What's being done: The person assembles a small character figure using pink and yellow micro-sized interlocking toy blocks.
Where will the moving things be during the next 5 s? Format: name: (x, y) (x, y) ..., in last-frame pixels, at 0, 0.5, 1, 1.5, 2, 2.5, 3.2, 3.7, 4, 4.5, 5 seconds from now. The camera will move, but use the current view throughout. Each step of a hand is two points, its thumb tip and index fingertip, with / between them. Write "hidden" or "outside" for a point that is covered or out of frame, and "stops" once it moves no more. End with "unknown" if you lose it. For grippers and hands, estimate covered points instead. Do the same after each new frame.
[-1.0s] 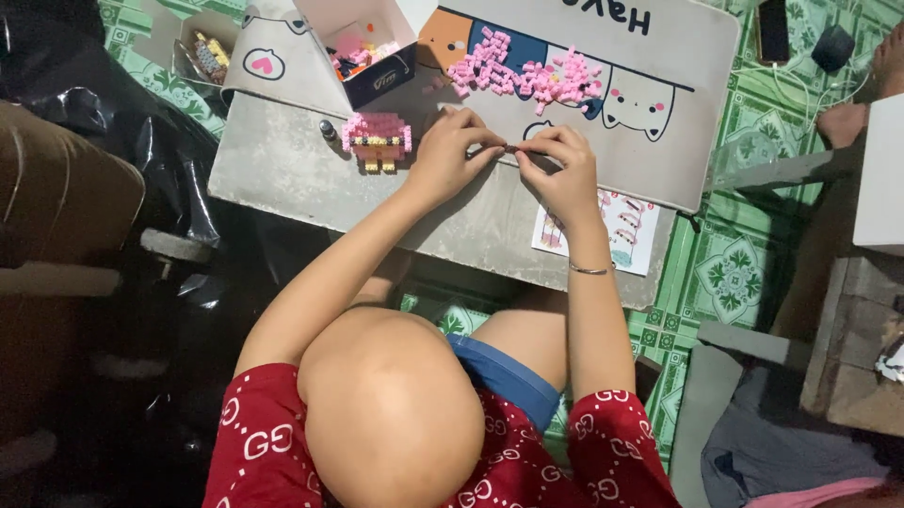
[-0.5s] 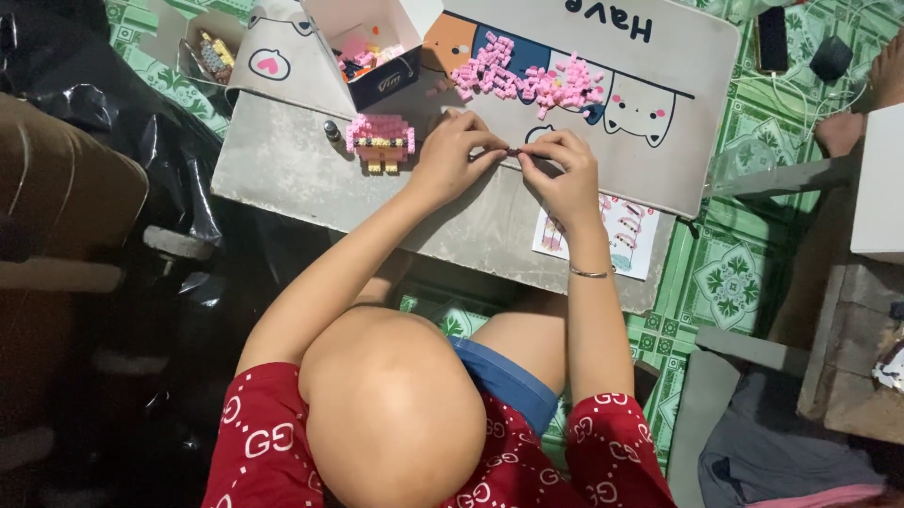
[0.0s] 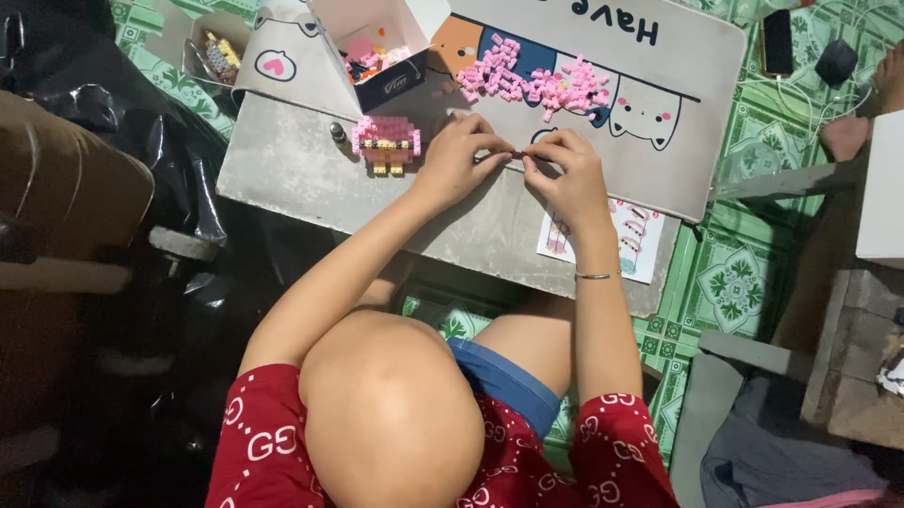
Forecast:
tiny dark brown block: hidden (450, 120) (450, 120) (450, 120) (450, 120) (450, 120) (450, 120) (450, 120) (450, 120) (451, 119) (554, 147)
left hand: (506, 155)/(507, 151) (509, 156)/(506, 153) (506, 164)/(501, 166) (503, 160)/(508, 150) (501, 161)/(509, 151) (502, 158)/(509, 151) (502, 160)/(511, 151) (505, 159)/(510, 155) (505, 159)/(508, 157) (491, 164)/(484, 176) (502, 161)/(503, 160)
right hand: (524, 157)/(524, 152) (524, 162)/(521, 160) (481, 91)/(487, 93) (539, 149)/(539, 149) (554, 150)/(555, 139) (533, 159)/(535, 150) (528, 160)/(530, 151) (526, 161)/(529, 158) (527, 161)/(530, 158) (453, 129)/(447, 114) (555, 161)/(553, 150)

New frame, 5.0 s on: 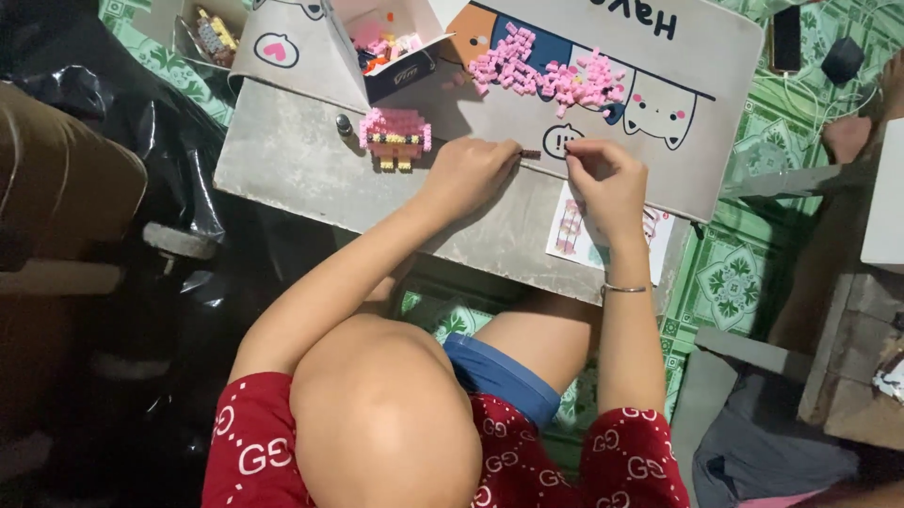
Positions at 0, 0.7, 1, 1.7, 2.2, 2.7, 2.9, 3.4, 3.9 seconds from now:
printed instruction sheet: (610, 236) (610, 236) (610, 236) (610, 236) (610, 236) (610, 236) (610, 236) (610, 234) (631, 308)
tiny dark brown block: (568, 145) (565, 154) (563, 161) (545, 155) hidden hidden hidden hidden hidden
right hand: (567, 159)/(566, 148) (568, 160)/(563, 152) (563, 169)/(562, 160) (547, 158)/(545, 151) (546, 159)/(546, 154) (544, 158)/(544, 154) (544, 168)/(544, 158) (627, 257)/(669, 257) (657, 345)/(683, 333)

